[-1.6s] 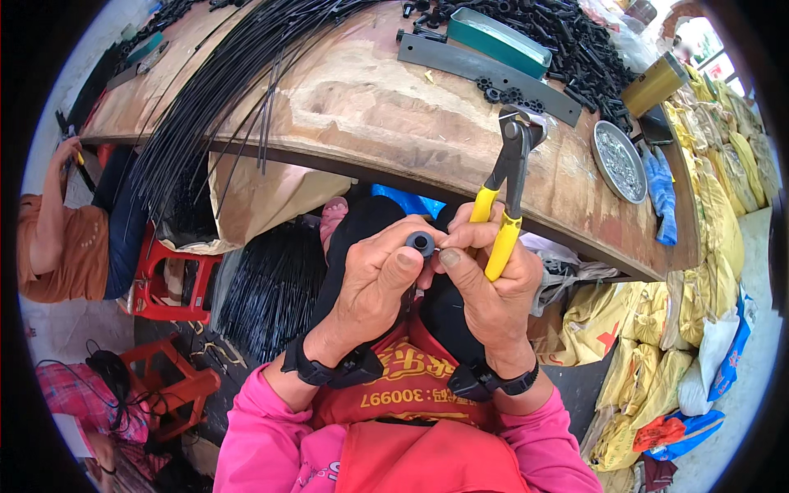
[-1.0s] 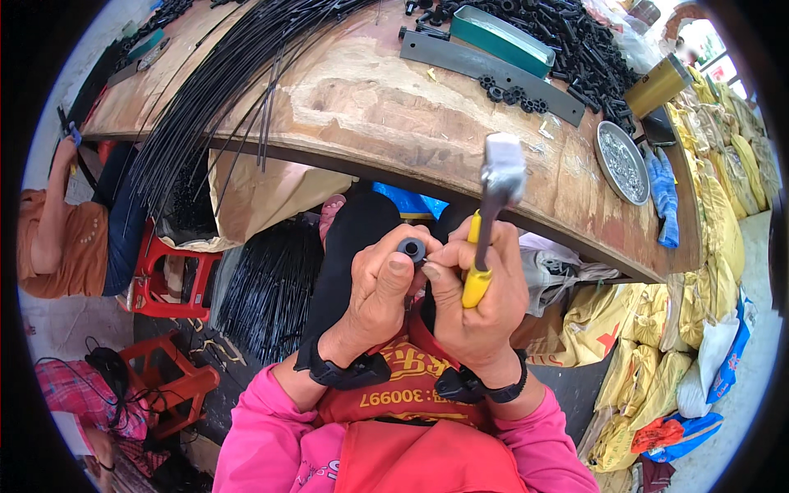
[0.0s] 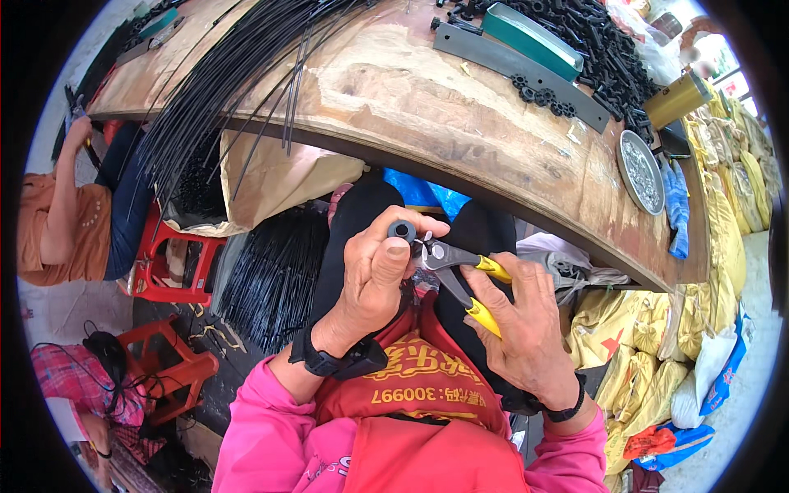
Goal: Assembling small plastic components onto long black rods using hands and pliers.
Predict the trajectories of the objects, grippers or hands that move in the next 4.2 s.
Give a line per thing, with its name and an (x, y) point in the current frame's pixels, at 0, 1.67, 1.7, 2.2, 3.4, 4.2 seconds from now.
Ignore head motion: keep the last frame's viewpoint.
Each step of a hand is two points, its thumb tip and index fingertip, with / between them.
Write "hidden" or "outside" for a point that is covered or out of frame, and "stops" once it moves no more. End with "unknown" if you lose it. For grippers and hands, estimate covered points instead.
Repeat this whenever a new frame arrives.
yellow-handled pliers: (461, 274) (483, 315) (483, 313) (485, 291) (590, 196) (590, 196)
black rod assembly with round plastic hub: (401, 233) (432, 256) (431, 255) (438, 239) (403, 259) hidden
left hand: (398, 242)/(437, 232) (431, 266)/(445, 276) (433, 268)/(447, 277) (453, 248)/(467, 233) (331, 294)/(272, 240) (273, 329)/(260, 321)
right hand: (481, 322)/(470, 269) (496, 367)/(473, 345) (497, 369)/(476, 348) (476, 347)/(492, 322) (466, 261)/(435, 239) (389, 296)/(386, 281)

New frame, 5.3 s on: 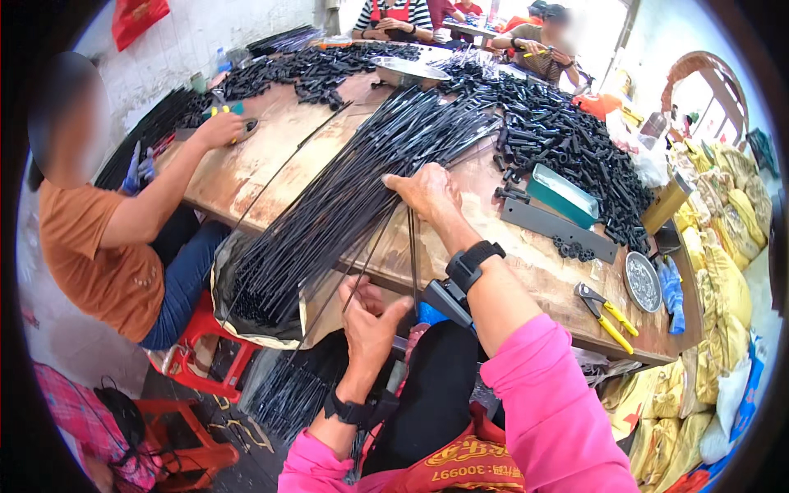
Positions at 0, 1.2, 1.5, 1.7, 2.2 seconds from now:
bunch of long black rods: hidden (473, 244) (497, 238) (499, 228) (583, 188)
left hand: (404, 300)/(366, 277) (447, 211)/(435, 209) (400, 178)/(393, 171) (415, 191)/(383, 146) (383, 200)/(356, 156)
right hand: (390, 179)/(420, 190) (455, 194)/(464, 205) (482, 187)/(484, 200) (472, 176)/(477, 190) (574, 115)/(580, 128)

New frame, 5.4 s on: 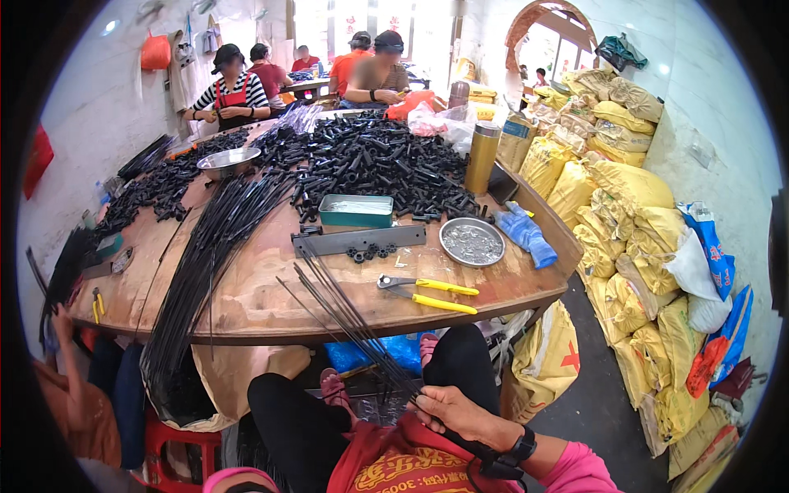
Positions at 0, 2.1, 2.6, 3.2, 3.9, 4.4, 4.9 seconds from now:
bunch of long black rods: (385, 364) (361, 385) (379, 381) (389, 368) (385, 366) (384, 364) (389, 378)
right hand: (414, 400)/(407, 412) (533, 366)/(516, 372) (410, 385)/(413, 396) (415, 372)/(412, 387) (400, 386)/(404, 387) (403, 374)/(399, 378) (386, 392)/(391, 392)

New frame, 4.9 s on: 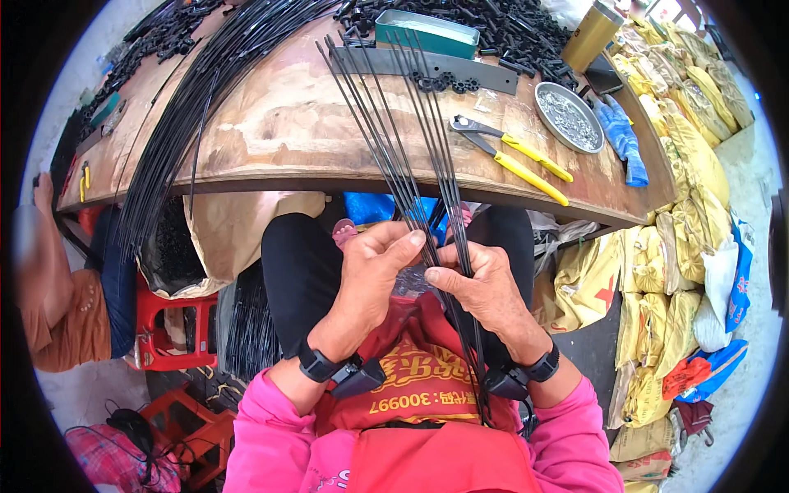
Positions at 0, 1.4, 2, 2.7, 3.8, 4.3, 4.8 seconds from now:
bunch of long black rods: (438, 253) (457, 221) (384, 222) (392, 230) (386, 207) (458, 151) (492, 128)
left hand: (418, 235)/(426, 235) (228, 109)/(243, 82) (414, 238)/(388, 192) (403, 215)/(397, 199) (391, 200)/(403, 191) (438, 266)/(442, 246) (442, 294)/(449, 276)
right hand: (430, 271)/(434, 271) (451, 255)/(455, 264) (412, 290)/(399, 295) (410, 274)/(391, 274) (401, 241)/(372, 257) (485, 219)/(442, 218) (502, 189)/(452, 189)

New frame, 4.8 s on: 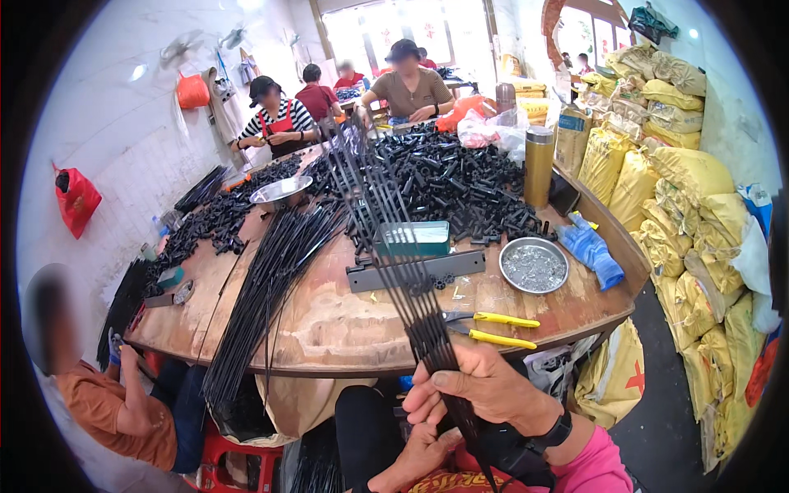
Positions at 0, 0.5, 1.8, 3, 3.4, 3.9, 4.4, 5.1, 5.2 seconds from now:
bunch of long black rods: (429, 339) (397, 367) (350, 337) (365, 334) (359, 318) (356, 339) stops
thin metal wire: hidden hidden hidden hidden (378, 261) (370, 270) (369, 268) (366, 276) (367, 276)
left hand: (460, 434)/(464, 421) (392, 256)/(403, 223) (331, 269)/(340, 257) (348, 279)/(353, 260) (352, 273)/(353, 251) (350, 282)/(356, 260) (353, 282)/(359, 262) (359, 291)/(365, 273) (363, 294)/(369, 276)
right hand: (436, 375)/(416, 378) (402, 400)/(387, 393) (423, 370)/(437, 368) (408, 211)/(411, 214) (402, 264)/(392, 259) (399, 275)/(385, 266) (399, 272)/(387, 261) (395, 278)/(388, 267) (399, 273)/(389, 262)

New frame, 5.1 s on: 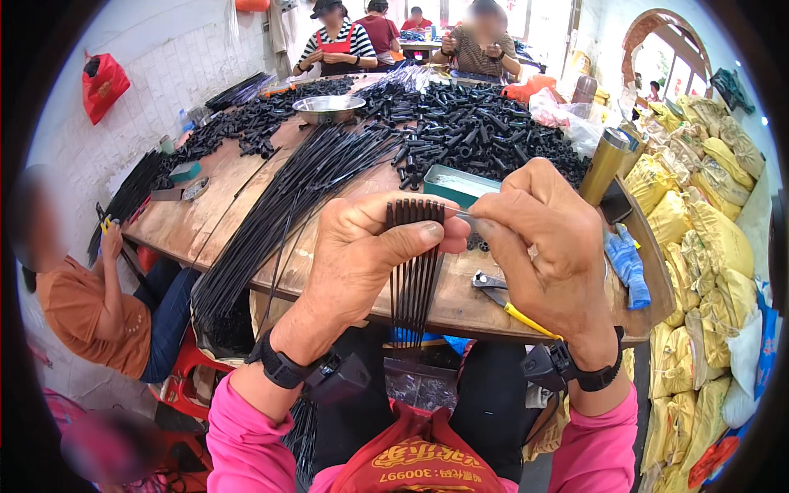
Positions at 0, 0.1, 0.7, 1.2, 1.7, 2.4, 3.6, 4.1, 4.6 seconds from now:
bunch of long black rods: (413, 281) (413, 282) (425, 286) (436, 291) (424, 301) (432, 328) (426, 335) stops
thin metal wire: (454, 211) (454, 211) (461, 216) (421, 220) (468, 334) (501, 424) (526, 464) (523, 467) (525, 456)
left hand: (439, 226)/(445, 207) (441, 231)/(447, 212) (454, 233)/(469, 216) (471, 270)/(479, 262) (420, 340)/(430, 321) (421, 344)/(439, 332) (411, 348)/(435, 333) (426, 348)/(433, 334) (427, 346)/(432, 335)
right hand: (486, 224)/(486, 208) (491, 219)/(489, 204) (495, 218)/(487, 207) (449, 231)/(445, 193) (459, 216)/(461, 211) (487, 188)/(489, 188) (481, 209)/(475, 207) stops

